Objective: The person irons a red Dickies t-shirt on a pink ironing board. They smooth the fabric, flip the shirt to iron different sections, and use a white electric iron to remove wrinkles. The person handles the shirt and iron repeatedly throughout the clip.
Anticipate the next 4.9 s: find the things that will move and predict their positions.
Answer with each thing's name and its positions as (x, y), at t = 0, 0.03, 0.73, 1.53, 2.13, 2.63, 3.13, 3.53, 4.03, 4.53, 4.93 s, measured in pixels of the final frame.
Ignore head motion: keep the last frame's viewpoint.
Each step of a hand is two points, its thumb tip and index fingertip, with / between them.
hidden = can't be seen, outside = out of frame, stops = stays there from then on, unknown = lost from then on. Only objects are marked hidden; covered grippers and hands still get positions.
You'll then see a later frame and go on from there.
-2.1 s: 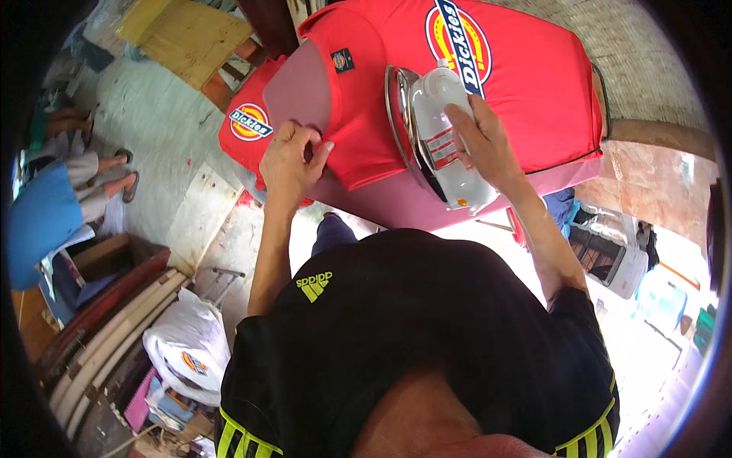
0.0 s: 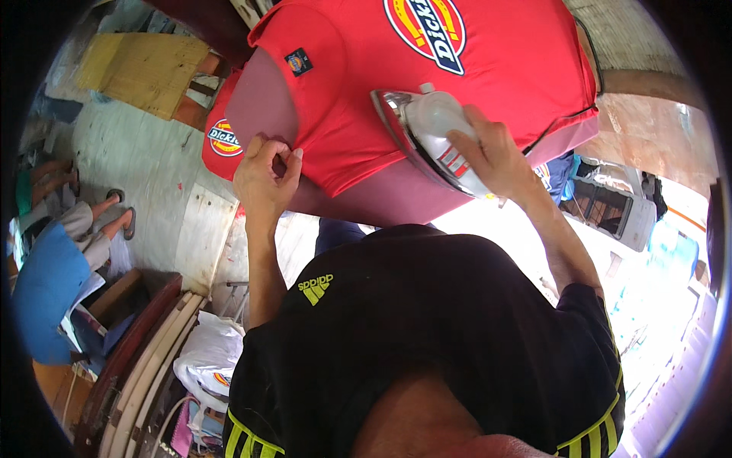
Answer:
red Dickies sleeveless t-shirt: (463, 63) (463, 63) (463, 63) (463, 63) (463, 63) (463, 63) (463, 63) (463, 63) (463, 63) (470, 53) (486, 54)
white electric iron: (437, 140) (449, 138) (537, 118) (520, 99) (521, 37) (567, 105) (555, 27) (577, 38) (600, 67) (591, 70) (606, 71)
left hand: (298, 152)/(286, 157) (298, 152)/(286, 156) (433, 109)/(390, 71) (473, 108)/(447, 67) (503, 130)/(492, 84) (519, 132)/(509, 87) (556, 140)/(556, 105) (569, 129)/(578, 108) (576, 72)/(578, 64) (569, 57)/(572, 56) (593, 52)/(599, 54)
right hand: (450, 136)/(457, 125) (462, 133)/(468, 123) (542, 108)/(537, 99) (523, 89)/(516, 74) outside/(503, 3) (576, 89)/(573, 92) outside (569, 4)/outside (601, 40)/(597, 43) (596, 44)/(592, 46) (582, 65)/(577, 55)

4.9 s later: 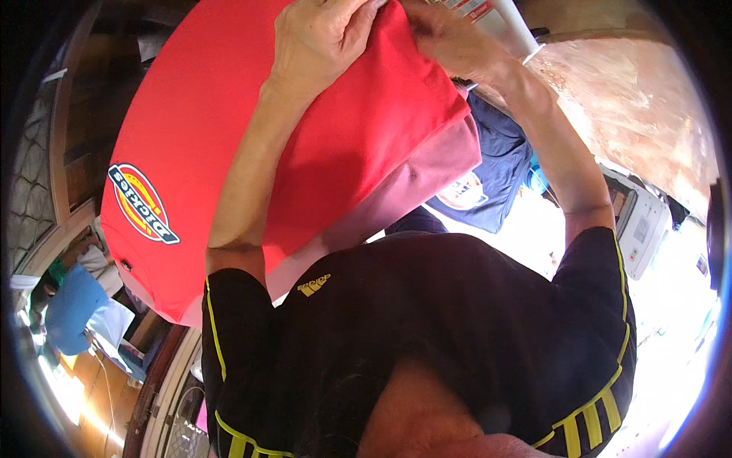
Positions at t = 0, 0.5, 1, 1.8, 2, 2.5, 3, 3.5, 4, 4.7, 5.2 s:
red Dickies sleeveless t-shirt: (234, 137) (243, 165) (249, 152) (242, 125) (241, 126) (224, 127) (256, 152) (282, 169) (261, 149) (290, 136) (290, 139)
left hand: outside (359, 56)/(352, 35) (438, 164)/(433, 123) (201, 301)/(184, 292) (190, 303)/(178, 292) (163, 319)/(158, 313) (206, 351)/(203, 348) (237, 353)/(234, 351) (174, 323)/(169, 318) (138, 275)/(138, 274) (137, 270)/(131, 267)
right hand: (399, 32)/(383, 17) (448, 101)/(442, 96) (472, 129)/(451, 86) (466, 104)/(447, 84) (476, 86)/(457, 68) (521, 2)/outside (547, 172)/(529, 163) (530, 195)/(519, 194) (422, 174)/(411, 154) (138, 149)/(133, 146) (134, 168)/(135, 162)

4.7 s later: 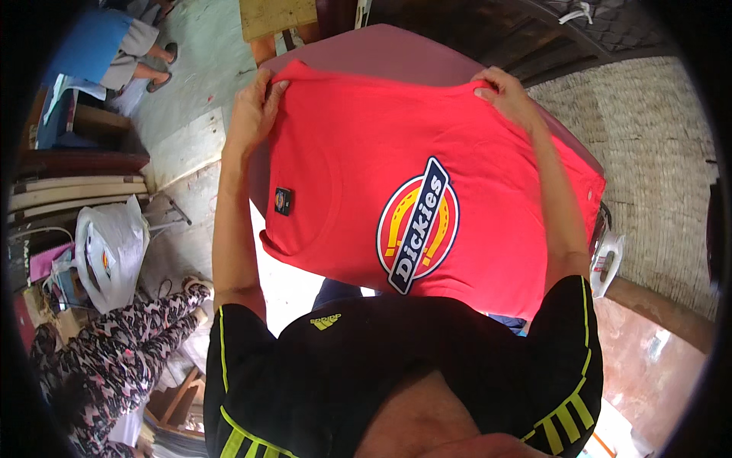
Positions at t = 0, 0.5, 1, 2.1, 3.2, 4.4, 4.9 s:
red Dickies sleeveless t-shirt: (457, 200) (461, 200) (464, 204) (446, 205) (453, 219) (479, 235) (506, 225)
left hand: (288, 87)/(278, 84) (289, 82)/(297, 72) (292, 85)/(293, 84) (260, 123)/(265, 107) (339, 172)/(329, 144) (380, 170)/(378, 163) (583, 178)/(588, 168)
right hand: (477, 89)/(473, 79) (488, 101)/(480, 94) (490, 92)/(482, 92) (477, 85)/(475, 82) (472, 76)/(472, 66) (547, 284)/(563, 279) (539, 308)/(549, 309)

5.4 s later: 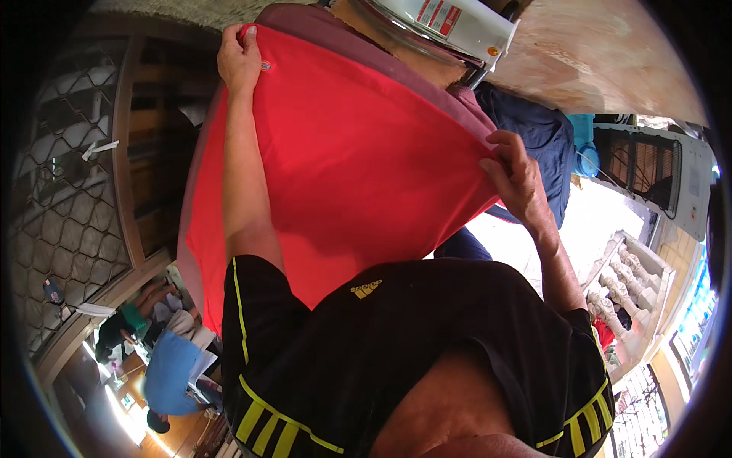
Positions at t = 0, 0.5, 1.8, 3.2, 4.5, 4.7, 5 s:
red Dickies sleeveless t-shirt: (326, 177) (312, 201) (297, 218) (297, 218) (304, 218) (316, 207) (319, 204)
left hand: (255, 27)/(244, 26) (267, 44)/(236, 38) (203, 213)/(187, 209) (429, 211)/(392, 170) (207, 308)/(209, 310) (208, 300)/(199, 303) (236, 271)/(214, 263)
right hand: (483, 161)/(491, 142) (325, 93)/(308, 72) (314, 72)/(292, 46) (351, 106)/(330, 72) (190, 211)/(189, 207) (190, 213)/(188, 208) (188, 221)/(178, 216)

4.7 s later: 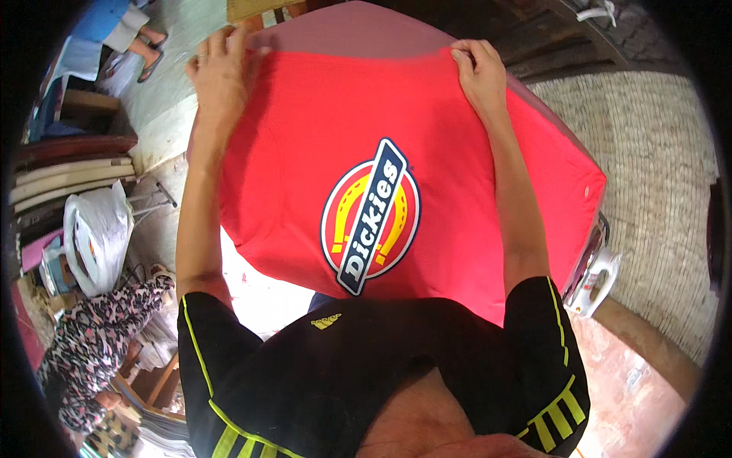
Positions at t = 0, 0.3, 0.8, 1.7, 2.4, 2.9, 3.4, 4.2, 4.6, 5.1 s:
white electric iron: (592, 279) (592, 279) (592, 279) (568, 290) (445, 215) (463, 212) (467, 122) (454, 106) (471, 137) (484, 106)
left hand: (275, 54)/(262, 34) (374, 119)/(384, 80) (440, 144)/(423, 86) (401, 208)/(380, 165) unknown
right hand: (453, 50)/(455, 44) (465, 58)/(473, 45) (538, 221)/(564, 204) (589, 288)/(583, 290) (456, 204)/(466, 203) (476, 204)/(483, 208) (469, 107)/(478, 94) (449, 89)/(451, 72) (478, 118)/(485, 111) (501, 76)/(507, 94)

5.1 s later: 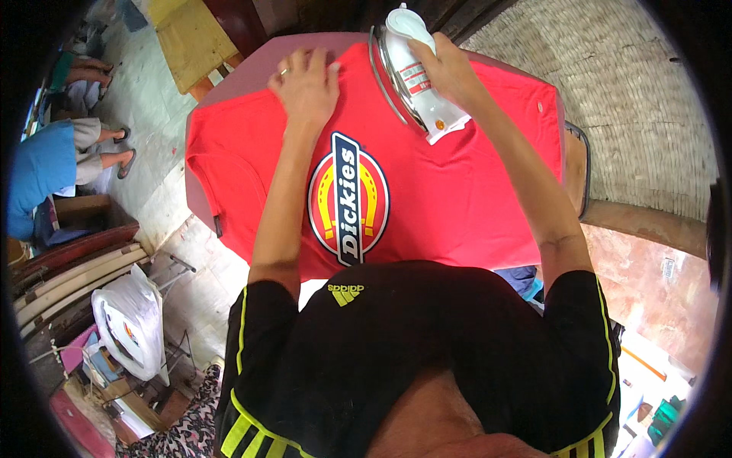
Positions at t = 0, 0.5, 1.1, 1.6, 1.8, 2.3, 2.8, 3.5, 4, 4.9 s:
white electric iron: (414, 76) (416, 68) (392, 66) (441, 118) (468, 178) (471, 133) (471, 158) (461, 154) (485, 146) (499, 158)
left hand: (335, 66)/(321, 52) (358, 45)/(349, 42) (330, 95)/(310, 71) (301, 98)/(272, 76) (305, 96)/(276, 72) (379, 146)/(353, 107) (390, 167)/(366, 131) (457, 277)/(477, 246) (473, 269)/(479, 244) (469, 266)/(474, 262)
right hand: (412, 44)/(429, 56) (411, 36)/(427, 48) (383, 33)/(396, 37) (436, 88)/(444, 87) (477, 166)/(484, 164) (474, 99)/(479, 99) (480, 129)/(483, 115) (468, 144)/(471, 134) (494, 140)/(493, 125) (509, 146)/(506, 131)

